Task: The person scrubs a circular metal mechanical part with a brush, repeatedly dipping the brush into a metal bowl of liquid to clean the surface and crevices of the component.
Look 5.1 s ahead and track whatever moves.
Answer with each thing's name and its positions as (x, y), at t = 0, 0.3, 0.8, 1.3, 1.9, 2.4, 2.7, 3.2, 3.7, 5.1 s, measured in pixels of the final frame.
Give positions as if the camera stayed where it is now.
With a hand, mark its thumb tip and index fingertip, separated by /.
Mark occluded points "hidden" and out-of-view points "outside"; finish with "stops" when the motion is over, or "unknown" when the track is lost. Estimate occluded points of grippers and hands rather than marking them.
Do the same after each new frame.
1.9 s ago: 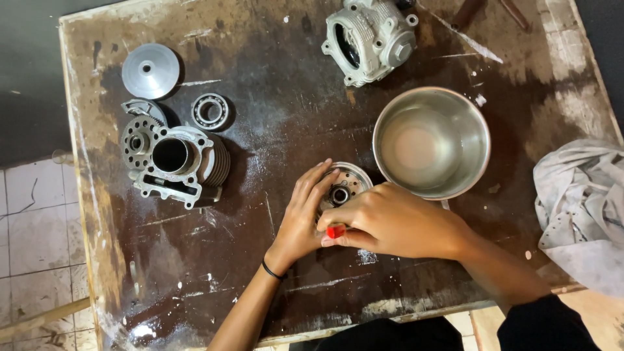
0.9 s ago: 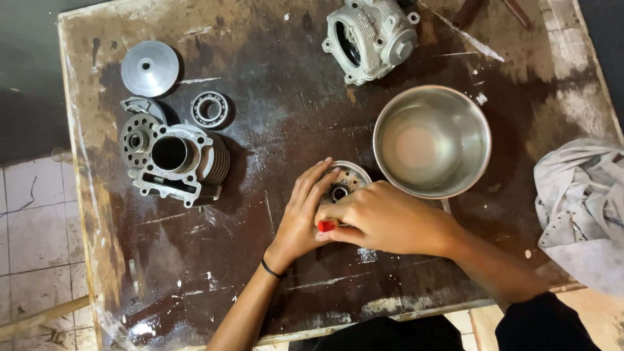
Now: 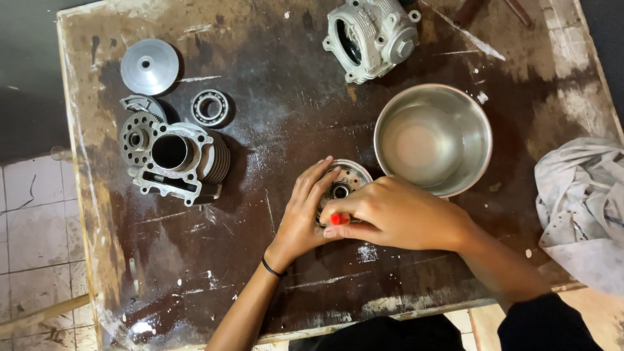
left hand: (351, 224)/(338, 169) (350, 224)/(338, 168) (351, 225)/(339, 170) (351, 228)/(340, 171) (351, 229)/(344, 177) stops

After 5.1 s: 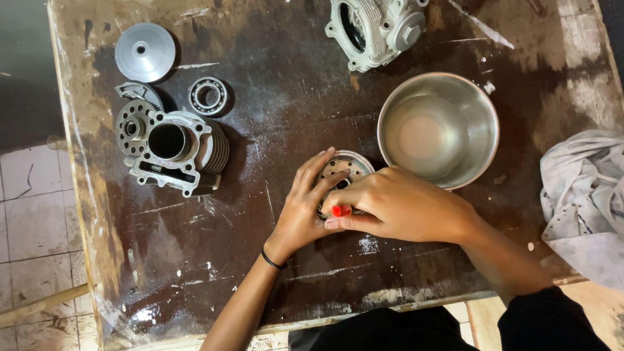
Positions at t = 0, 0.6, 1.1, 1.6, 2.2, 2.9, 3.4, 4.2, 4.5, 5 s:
wooden brush with red-tipped handle: (339, 209) (338, 209) (337, 213) (339, 213) (337, 212) (335, 214) (336, 218) (335, 217) (333, 220) (331, 221)

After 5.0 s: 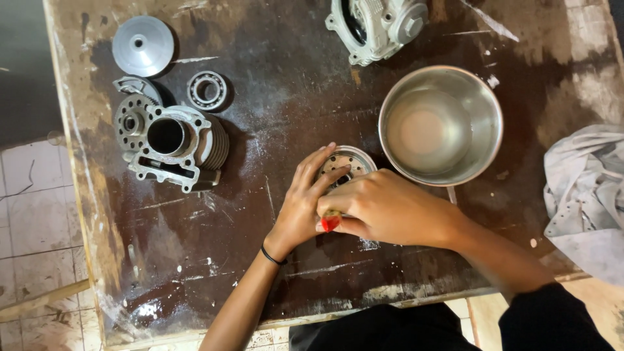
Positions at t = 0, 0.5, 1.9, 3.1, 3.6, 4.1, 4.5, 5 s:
wooden brush with red-tipped handle: (331, 215) (338, 212) (451, 114) (351, 223) (360, 224) (360, 214) (358, 208) (356, 205)
left hand: (348, 210)/(345, 168) (354, 220)/(346, 168) (355, 219)/(345, 170) (346, 228)/(346, 166) (350, 222)/(346, 167) (353, 221)/(345, 166) stops
right hand: (333, 229)/(334, 213) (341, 224)/(337, 210) (470, 134)/(457, 106) (350, 226)/(322, 208) (349, 222)/(349, 214) (360, 223)/(339, 203) (362, 214)/(339, 200) (353, 218)/(340, 200)

